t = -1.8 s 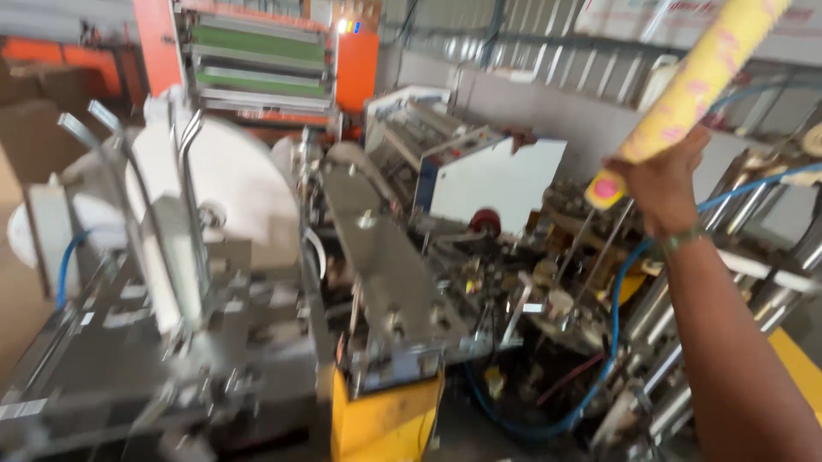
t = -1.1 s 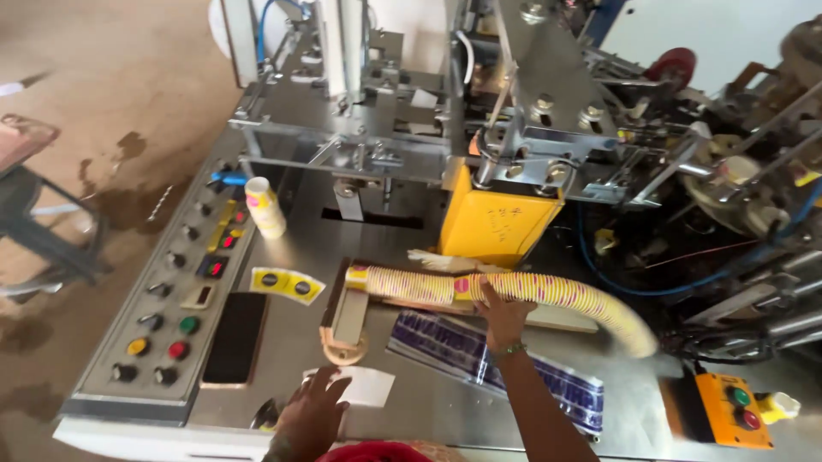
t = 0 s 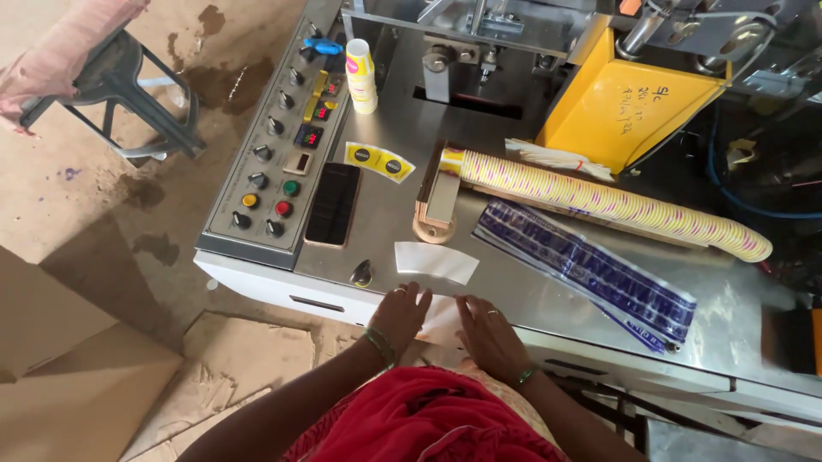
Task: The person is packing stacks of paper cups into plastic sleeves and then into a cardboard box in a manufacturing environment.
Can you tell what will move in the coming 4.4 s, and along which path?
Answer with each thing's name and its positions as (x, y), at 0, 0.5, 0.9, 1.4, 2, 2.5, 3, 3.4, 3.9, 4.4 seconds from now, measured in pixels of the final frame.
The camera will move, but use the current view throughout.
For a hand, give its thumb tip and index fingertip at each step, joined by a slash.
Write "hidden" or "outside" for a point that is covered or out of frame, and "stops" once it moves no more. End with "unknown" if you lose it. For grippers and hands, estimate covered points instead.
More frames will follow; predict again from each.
bunch of white paper cup blanks: (441, 314) (451, 332) (519, 276) (529, 280) stops
bunch of white paper cup blanks: hidden hidden hidden (444, 285) (457, 326) (510, 262) hidden hidden hidden hidden
bunch of white paper cup blanks: hidden hidden hidden hidden hidden hidden (446, 320) (457, 328) (518, 268) hidden
bunch of white paper cup blanks: (435, 262) (435, 262) (435, 262) (435, 262) (435, 262) (435, 262) (435, 262) (435, 262) (446, 283) (449, 323)
left hand: (417, 321)/(421, 290) (430, 326)/(429, 318) (410, 258)/(412, 239) (418, 289)/(421, 263) (435, 333)/(430, 311) (418, 282)/(415, 248) (423, 326)/(425, 298) (434, 319)/(434, 304) (425, 300)/(420, 261) (428, 314)/(429, 301)
right hand: (459, 333)/(462, 294) (470, 338)/(466, 317) (520, 310)/(542, 282) (461, 309)/(466, 268) (482, 335)/(482, 317) (492, 294)/(508, 263) (466, 336)/(465, 297) (476, 338)/(480, 320) (479, 311)/(484, 278) (466, 335)/(467, 301)

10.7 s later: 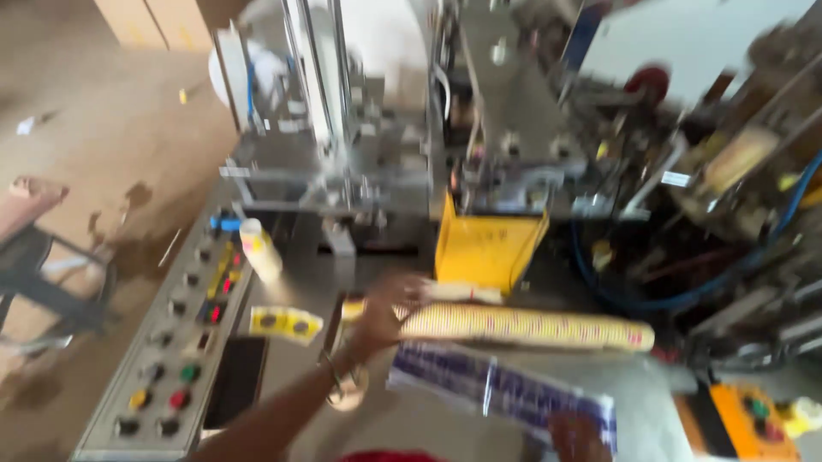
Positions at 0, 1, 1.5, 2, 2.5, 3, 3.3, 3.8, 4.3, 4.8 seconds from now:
clear plastic sleeve with blue print: (501, 391) (507, 411) (452, 379) (513, 410) (490, 437) (487, 445) (490, 447) (488, 447) (492, 443) (492, 436)
left hand: (427, 322)/(424, 298) (425, 401)/(421, 390) (404, 392)/(403, 392) (477, 413)/(485, 401) (470, 429)/(467, 438) (487, 438)/(472, 449) (487, 432)/(475, 450) (493, 433)/(468, 437) (492, 410)/(478, 396) (493, 404)/(496, 390)
right hand: (554, 449)/(564, 432) (595, 394)/(595, 385) unknown

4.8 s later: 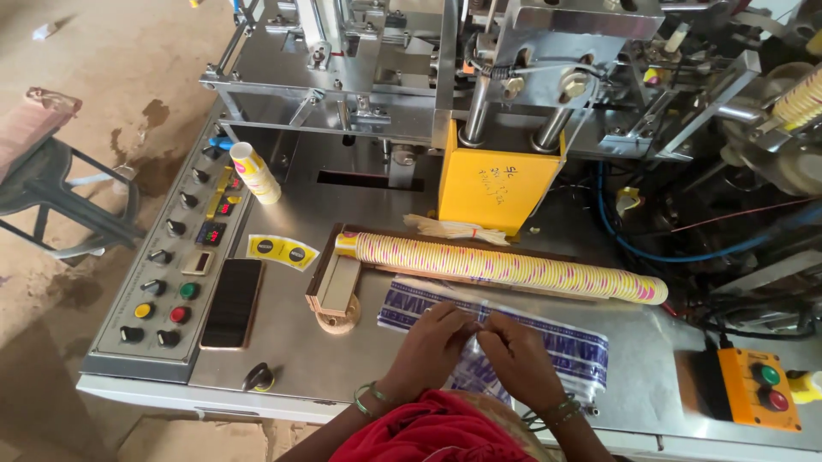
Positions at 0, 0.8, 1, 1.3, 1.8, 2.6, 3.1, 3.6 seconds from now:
clear plastic sleeve with blue print: (473, 363) (482, 346) (480, 345) (493, 361) (512, 353) (462, 334) (488, 324) (471, 320)
left hand: (468, 334)/(472, 321) (481, 318)/(476, 290) (475, 331)/(458, 288) (491, 335)/(478, 277) (500, 328)/(505, 264) (448, 307)/(449, 317) (469, 304)/(463, 305) (415, 294)/(408, 297)
right hand: (485, 334)/(495, 346) (490, 317)/(490, 284) (496, 324)/(497, 295) (498, 324)/(505, 311) (520, 322)/(535, 315) (472, 355)/(482, 360) (499, 282)/(501, 248) (506, 273)/(512, 239)

